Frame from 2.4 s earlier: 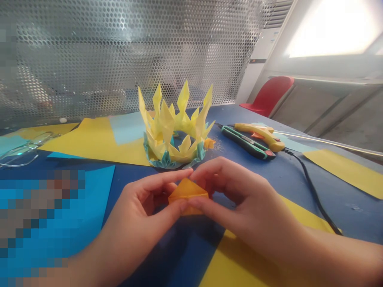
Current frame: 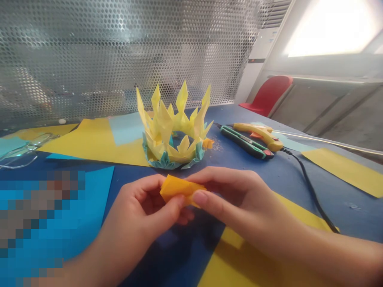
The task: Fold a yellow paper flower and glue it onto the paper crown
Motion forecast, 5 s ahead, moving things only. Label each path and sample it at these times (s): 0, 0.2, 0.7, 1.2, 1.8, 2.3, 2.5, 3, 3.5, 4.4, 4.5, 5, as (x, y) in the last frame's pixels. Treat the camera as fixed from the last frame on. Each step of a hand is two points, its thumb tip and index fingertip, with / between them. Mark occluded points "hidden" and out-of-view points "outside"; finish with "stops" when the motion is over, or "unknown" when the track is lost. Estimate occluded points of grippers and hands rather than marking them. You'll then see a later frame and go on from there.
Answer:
folded yellow-orange paper piece: (181, 191) (179, 189) (179, 193) (184, 201) (182, 196) (182, 200) (182, 203) (182, 203) (180, 204) (178, 205) (178, 203) (184, 193)
left hand: (188, 194)/(193, 193) (188, 193)/(193, 190) (198, 199)/(194, 198) (198, 206)/(195, 208) (193, 194)/(183, 174) (190, 193)/(193, 178) (191, 193)/(196, 179) (186, 197)/(202, 183) (192, 194)/(196, 182) (192, 196)/(192, 183) (191, 195)/(195, 185) (183, 183)/(180, 178)
right hand: (188, 194)/(181, 189) (187, 191)/(182, 196) (188, 195)/(185, 200) (203, 205)/(187, 190) (197, 191)/(187, 198) (187, 191)/(196, 193) (184, 196)/(196, 188) (182, 198)/(195, 183) (184, 202)/(188, 182) (186, 201)/(184, 181) (187, 201)/(185, 179) (189, 191)/(199, 181)

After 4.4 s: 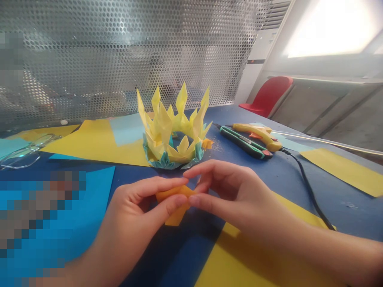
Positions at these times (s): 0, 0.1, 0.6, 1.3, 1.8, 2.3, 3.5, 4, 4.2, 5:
folded yellow-orange paper piece: (177, 203) (177, 201) (183, 192) (186, 192) (184, 194) (186, 197) (184, 187) (189, 189) (188, 191) (188, 197)
left hand: (190, 194)/(191, 182) (190, 193)/(193, 184) (182, 182)/(179, 177) (196, 177)/(186, 169) (187, 187)/(188, 178) (187, 191)/(186, 178) (180, 185)/(190, 182) (185, 195)/(188, 196) (186, 198)/(180, 207) (186, 203)/(166, 216)
right hand: (184, 198)/(183, 180) (185, 199)/(184, 178) (187, 190)/(197, 179) (198, 186)/(190, 186) (200, 188)/(190, 198) (187, 192)/(190, 183) (183, 201)/(187, 187) (190, 194)/(194, 197) (191, 194)/(193, 192) (190, 199)/(194, 203)

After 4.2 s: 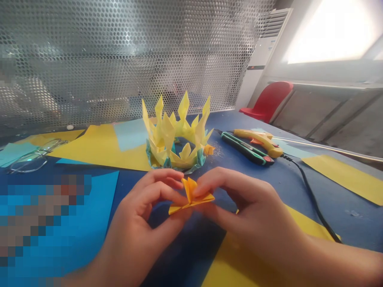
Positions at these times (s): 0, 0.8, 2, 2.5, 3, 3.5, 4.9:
folded yellow-orange paper piece: (191, 199) (191, 204) (189, 204) (190, 203) (189, 212) (191, 215) (181, 201)
left hand: (189, 205)/(183, 214) (189, 210)/(170, 223) (200, 209)/(199, 212) (189, 195)/(190, 205) (189, 194)/(186, 212) (201, 211)/(193, 220) (181, 186)/(178, 183)
right hand: (194, 201)/(196, 200) (193, 206)/(197, 210) (198, 197)/(199, 196) (209, 197)/(189, 202) (201, 203)/(195, 211) (196, 201)/(207, 196) (195, 215)/(191, 223)

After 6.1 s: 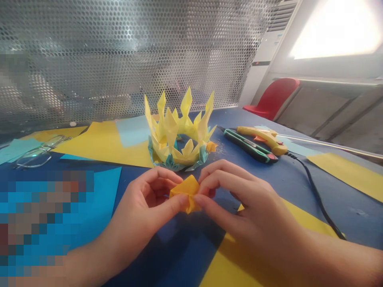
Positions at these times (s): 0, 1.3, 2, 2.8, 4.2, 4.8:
folded yellow-orange paper piece: (187, 193) (185, 193) (183, 195) (188, 214) (190, 205) (186, 191)
left hand: (193, 193)/(181, 186) (193, 191)/(180, 184) (189, 186)/(186, 177) (191, 195)/(188, 200) (207, 203)/(199, 187) (193, 188)/(182, 169)
right hand: (199, 194)/(204, 206) (192, 197)/(196, 214) (193, 200)/(194, 216) (201, 213)/(208, 226) (195, 201)/(193, 205) (202, 199)/(183, 197)

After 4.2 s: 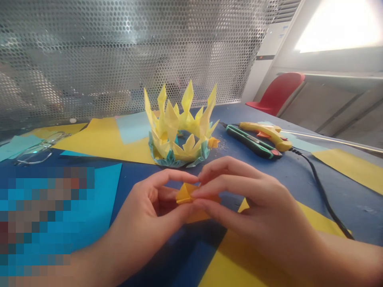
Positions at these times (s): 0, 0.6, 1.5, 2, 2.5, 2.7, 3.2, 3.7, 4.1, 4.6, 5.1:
folded yellow-orange paper piece: (191, 201) (188, 187) (190, 192) (192, 188) (191, 189) (193, 191) (186, 186) (188, 184) (187, 191) (191, 202) (190, 207)
left hand: (210, 199)/(201, 183) (195, 184)/(183, 164) (199, 190)/(183, 162) (199, 185)/(192, 181) (194, 188)/(196, 195) (197, 185)/(184, 182) (190, 178)/(193, 177) (195, 185)/(197, 183) (198, 190)/(194, 198) (203, 197)/(217, 201) (185, 181)/(200, 188)
right hand: (197, 197)/(195, 201) (205, 195)/(184, 193) (207, 196)/(195, 206) (203, 192)/(197, 196) (200, 194)/(195, 198) (195, 204)/(198, 200) (194, 201)/(188, 189) (209, 192)/(187, 184) (201, 191)/(198, 189) (203, 191)/(191, 189) (210, 200)/(187, 203)

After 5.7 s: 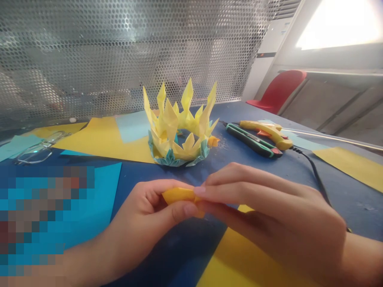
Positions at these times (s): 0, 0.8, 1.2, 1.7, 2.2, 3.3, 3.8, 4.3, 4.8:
folded yellow-orange paper piece: (184, 199) (190, 215) (188, 204) (190, 187) (188, 184) (189, 188) (187, 187) (186, 189) (187, 191)
left hand: (205, 201)/(207, 210) (199, 193)/(208, 213) (195, 182)/(199, 199) (184, 169)/(183, 178) (187, 179)/(170, 185) (197, 190)/(174, 196) (195, 187)/(181, 181) (198, 204)/(188, 185) (203, 195)/(189, 187)
right hand: (208, 203)/(198, 204) (201, 194)/(195, 201) (202, 218)/(194, 221) (209, 197)/(196, 208) (199, 195)/(201, 203) (196, 195)/(203, 196) (195, 201)/(202, 197) (199, 195)/(197, 203) (200, 195)/(212, 182)

